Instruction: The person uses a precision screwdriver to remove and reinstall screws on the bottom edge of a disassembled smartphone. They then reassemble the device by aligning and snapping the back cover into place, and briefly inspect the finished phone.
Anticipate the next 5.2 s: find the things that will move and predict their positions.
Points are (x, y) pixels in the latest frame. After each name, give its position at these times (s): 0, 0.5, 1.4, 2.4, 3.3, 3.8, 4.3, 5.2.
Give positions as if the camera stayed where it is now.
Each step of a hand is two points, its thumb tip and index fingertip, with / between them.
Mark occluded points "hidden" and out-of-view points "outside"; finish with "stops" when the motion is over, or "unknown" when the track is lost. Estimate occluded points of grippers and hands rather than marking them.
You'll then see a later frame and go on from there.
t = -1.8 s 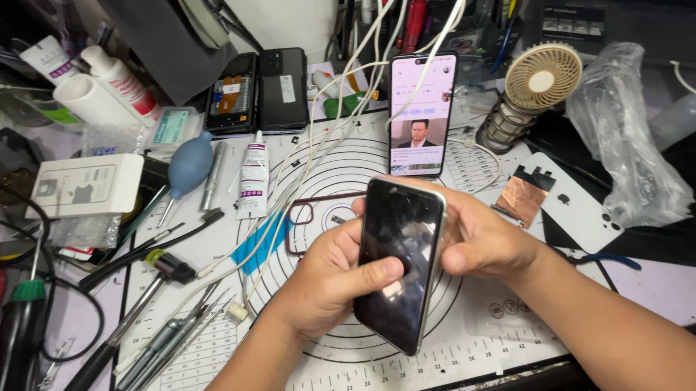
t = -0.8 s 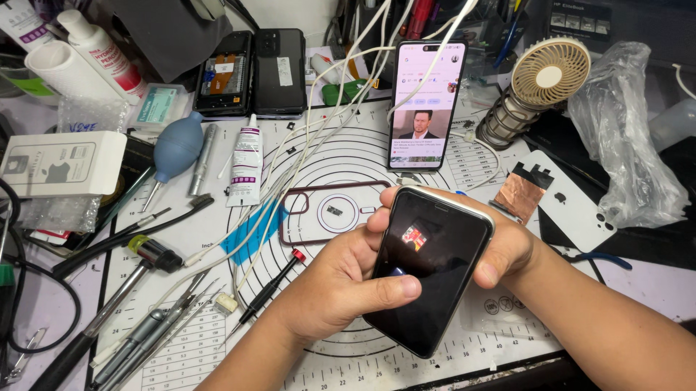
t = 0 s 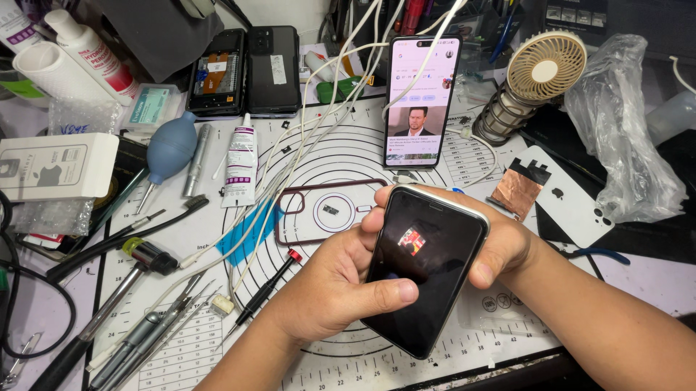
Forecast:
white iPhone with back glass removed: (423, 270) (423, 272) (424, 273) (423, 274) (421, 272) (420, 271) (405, 252) (417, 222)
left hand: (409, 292)/(427, 259) (406, 286)/(428, 250) (408, 291)/(428, 252) (393, 270)/(422, 245) (367, 234)/(409, 223) (367, 231)/(411, 223) (386, 256)/(407, 228) (381, 230)/(404, 223)
right hand: (484, 277)/(381, 197) (487, 289)/(385, 203) (486, 280)/(387, 200) (483, 280)/(384, 198) (482, 275)/(387, 196) (484, 276)/(386, 195) (488, 219)/(399, 142) (430, 184)/(420, 165)

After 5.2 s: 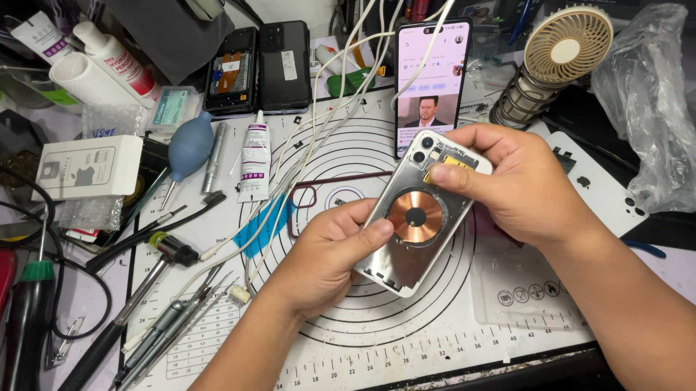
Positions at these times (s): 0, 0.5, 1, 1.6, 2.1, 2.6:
white iPhone with back glass removed: (421, 214) (184, 200) (399, 296) (349, 311) (365, 309) (359, 297)
clear plastic bag: (647, 109) (647, 109) (647, 109) (647, 109) (684, 106) (416, 263)
left hand: (385, 223)/(411, 215) (167, 269)/(190, 238) (372, 320)/(374, 302) (335, 299)/(329, 279) (346, 312)/(338, 285) outside
right hand: (437, 175)/(427, 155) (511, 243)/(498, 183) (490, 322)/(470, 302) (612, 219)/(687, 169) outside (487, 303)/(475, 247)

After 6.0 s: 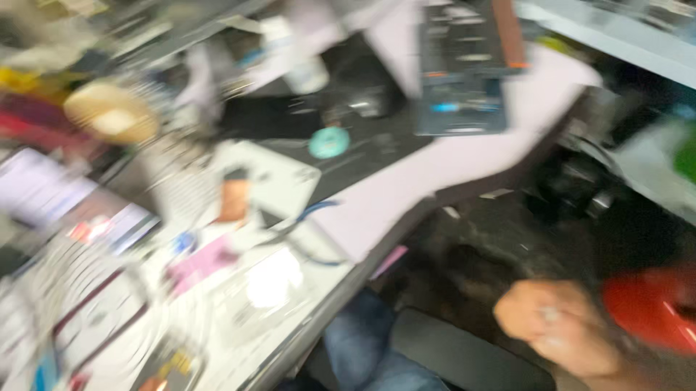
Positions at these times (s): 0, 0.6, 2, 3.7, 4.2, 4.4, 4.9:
clear plastic bag: (549, 320) hidden hidden (218, 199) hidden hidden hidden
right hand: (545, 310)/(542, 326) (291, 170)/(284, 159) (203, 256)/(199, 254) outside outside outside outside

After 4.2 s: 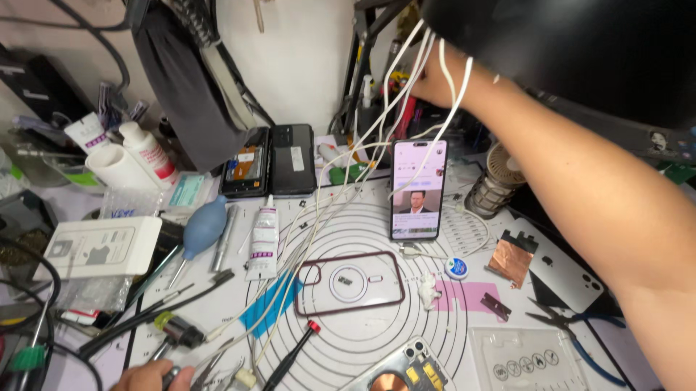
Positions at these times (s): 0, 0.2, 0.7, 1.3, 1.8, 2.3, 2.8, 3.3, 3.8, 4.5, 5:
black precision screwdriver with red cap: hidden hidden (513, 378) (336, 321) (358, 347) (377, 340) (331, 324) (273, 326) (318, 333) (299, 319) (284, 324)
left hand: (197, 362)/(174, 354) (197, 372)/(172, 361) outside/(382, 383) (371, 341)/(290, 289) (395, 360)/(347, 328) (396, 359)/(379, 328) (346, 339)/(276, 293) (291, 333)/(209, 297) (337, 340)/(306, 293) (318, 335)/(239, 278) (314, 338)/(227, 292)
right hand: (398, 86)/(405, 72) (401, 70)/(411, 62) (498, 330)/(496, 309) (409, 339)/(400, 328) (403, 351)/(402, 334) (396, 351)/(409, 339) outside/(389, 327) (407, 354)/(400, 337) (380, 358)/(378, 349) (379, 348)/(377, 334) (403, 383)/(376, 339)

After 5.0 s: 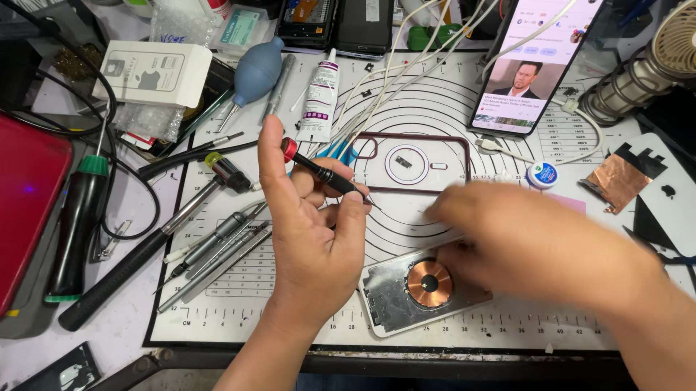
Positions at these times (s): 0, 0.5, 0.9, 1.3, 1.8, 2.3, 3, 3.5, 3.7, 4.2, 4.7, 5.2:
white iPhone with back glass removed: (427, 286) (405, 296) (551, 205) (529, 213) (543, 207) (525, 228) (496, 217) (500, 238) (507, 233) (574, 193) (543, 207) (513, 228)
black precision screwdriver with red cap: (326, 175) (316, 170) (361, 199) (422, 208) (427, 203) (457, 209) (455, 208) (443, 193) (409, 161) (418, 202) (432, 209) (479, 201)
left hand: (357, 198)/(269, 125) (348, 193)/(257, 121) (377, 214)/(371, 161) (411, 240)/(392, 176) (425, 237)/(407, 196) (487, 234)/(477, 181) (486, 229)/(480, 179) (483, 219)/(467, 188) (442, 176)/(431, 183) (416, 214)/(403, 215) (426, 220)/(413, 208) (510, 223)/(499, 219)
right hand: (440, 266)/(421, 219) (412, 331)/(389, 272) (511, 280)/(505, 170) (498, 265)/(523, 167) (514, 253)/(538, 160) (500, 272)/(516, 184) (479, 257)/(477, 215) (490, 261)/(488, 236) (505, 245)/(503, 225) (577, 179)/(578, 163) (532, 214)/(534, 193) (493, 241)/(486, 227)

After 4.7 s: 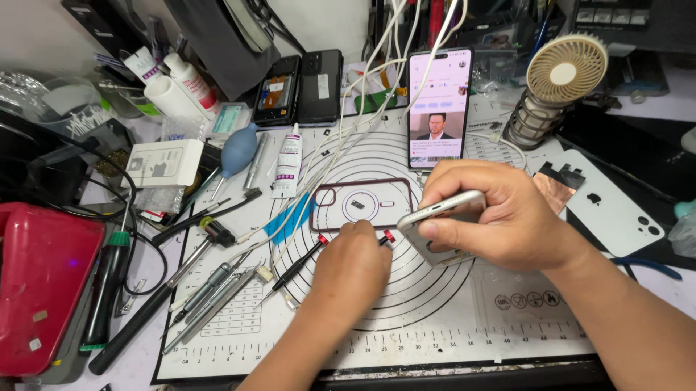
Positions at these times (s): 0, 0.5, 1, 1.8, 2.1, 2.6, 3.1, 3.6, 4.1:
white iPhone with back glass removed: (440, 225) (420, 246) (422, 246) (406, 263) (408, 268) (415, 263) (415, 261) (422, 258) (427, 256)
black precision screwdriver with red cap: (384, 239) (372, 227) (379, 225) (303, 190) (312, 205) (320, 233) (321, 231) (354, 215) (363, 216)
left hand: (380, 250)/(369, 241) (397, 241)/(392, 239) (397, 241)/(392, 236) (312, 183)/(310, 144) (343, 232)/(218, 157) (367, 263)/(243, 202) (364, 265)/(251, 206) (398, 218)/(365, 112) (387, 254)/(349, 176)
right hand: (428, 232)/(426, 215) (403, 258)/(397, 247) (403, 260)/(394, 242) (395, 280)/(397, 262) (396, 283)/(398, 265) (396, 285)/(396, 269) (394, 285)/(394, 269) (400, 284)/(401, 268) (399, 284)/(401, 269)

